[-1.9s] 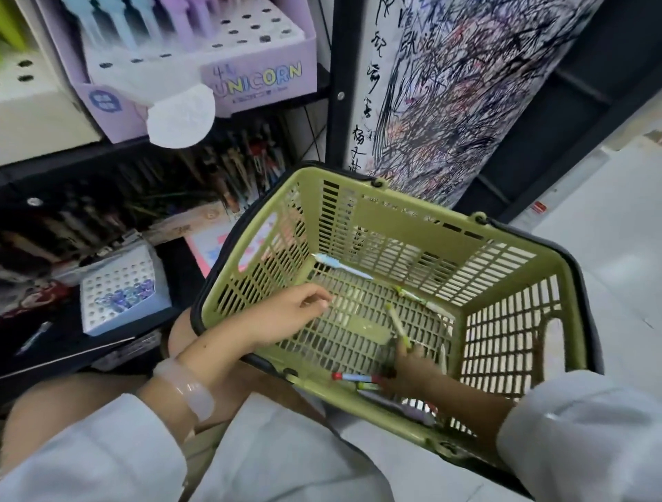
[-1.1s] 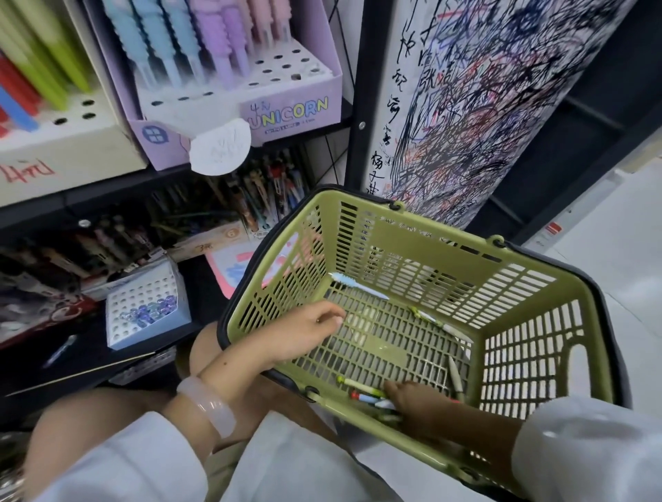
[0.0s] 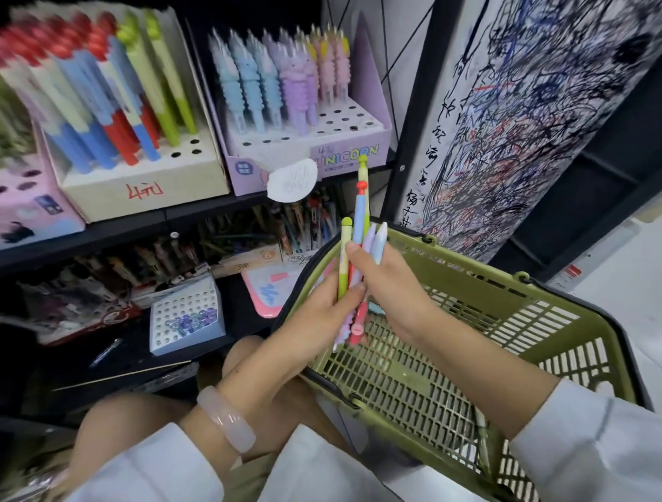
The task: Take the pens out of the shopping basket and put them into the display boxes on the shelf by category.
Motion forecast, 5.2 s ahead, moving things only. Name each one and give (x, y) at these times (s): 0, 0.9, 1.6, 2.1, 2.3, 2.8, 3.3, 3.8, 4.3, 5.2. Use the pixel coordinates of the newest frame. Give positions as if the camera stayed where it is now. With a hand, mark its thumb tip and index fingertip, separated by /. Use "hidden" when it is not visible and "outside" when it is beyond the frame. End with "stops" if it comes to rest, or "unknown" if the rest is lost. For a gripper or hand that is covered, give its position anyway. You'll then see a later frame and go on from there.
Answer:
green pen with round top: (363, 191) (133, 138) (184, 58) (185, 94) (173, 90) stops
blue and red pen: (359, 223) (129, 166) (35, 167) (41, 166) (39, 167) (104, 37) (160, 100) (152, 100) stops
white pen with pink top: (368, 282) (169, 265) (82, 252) (81, 252) (81, 256) (83, 261) (70, 254) (72, 240) (80, 201) outside
purple unicorn pen: (355, 282) (158, 235) (78, 229) (79, 225) (79, 225) (82, 230) (66, 231) (91, 263) (78, 233) outside
green pen with round top: (343, 267) (122, 219) (25, 211) (28, 215) (29, 216) (34, 222) (17, 220) (13, 211) (37, 218) outside
left hand: (364, 278)/(375, 263) (173, 234)/(186, 243) (91, 222)/(108, 236) (94, 224)/(110, 234) (91, 227)/(108, 235) (94, 233)/(107, 248) (73, 228)/(105, 247) (68, 210)/(98, 211) (106, 227)/(105, 249) outside
right hand: (345, 240)/(334, 249) (151, 175)/(134, 201) (180, 43)/(188, 50) (184, 102)/(197, 108) (149, 80)/(163, 84) outside/(91, 8) (146, 97)/(156, 99) (125, 262)/(91, 264) (71, 170)/(90, 168) outside

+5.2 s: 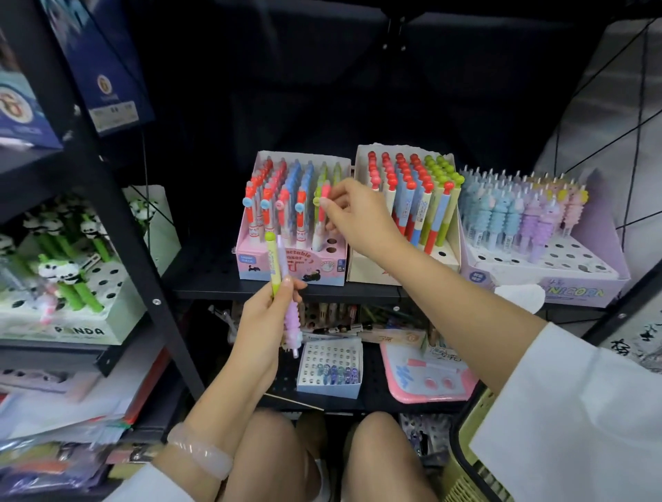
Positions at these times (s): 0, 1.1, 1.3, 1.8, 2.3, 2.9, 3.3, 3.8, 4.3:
purple unicorn pen: (289, 300) (485, 250) (586, 221) (558, 233) stops
green pen with round top: (275, 269) (428, 271) (473, 282) (479, 286) (485, 257) (461, 215) (452, 219) stops
blue unicorn pen: (531, 456) (531, 456) (531, 456) (531, 456) (531, 456) (531, 456) (531, 456) (532, 455) (578, 495)
left hand: (286, 277)/(306, 289) (454, 243)/(466, 250) (497, 264)/(508, 278) (473, 275)/(503, 281) (473, 270)/(482, 263) (443, 293)/(455, 279) (486, 335)/(506, 326) (545, 423)/(558, 424) (584, 459)/(603, 467)
right hand: (320, 196)/(325, 196) (527, 241)/(513, 245) (628, 201)/(613, 207) (564, 215)/(559, 221) (491, 229)/(499, 243) (462, 201)/(463, 211) (506, 246)/(493, 237) (550, 470)/(548, 466) outside/(595, 498)

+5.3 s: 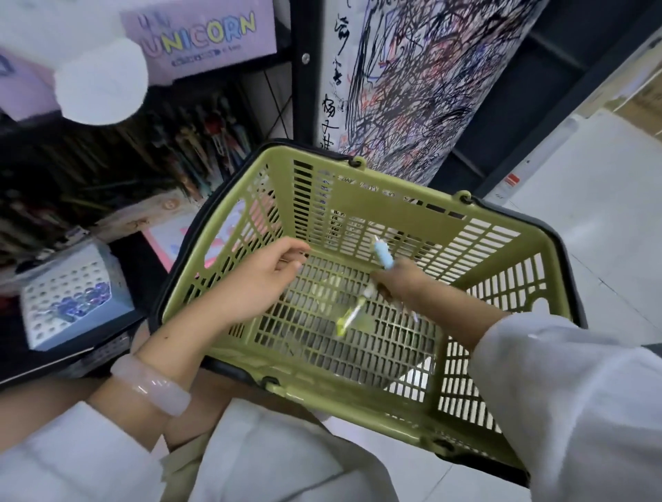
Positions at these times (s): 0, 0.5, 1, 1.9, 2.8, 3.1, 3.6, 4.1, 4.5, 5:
blue unicorn pen: (390, 267) (261, 249) outside outside outside stops
white pen with green clip: hidden (219, 248) outside outside hidden hidden hidden hidden hidden hidden
white pen with green top: (355, 311) (106, 188) outside outside outside outside outside outside outside hidden
left hand: (301, 261)/(317, 246) (142, 197)/(171, 205) outside outside outside outside outside outside outside unknown
right hand: (374, 277)/(376, 285) (214, 216)/(204, 240) outside outside outside unknown

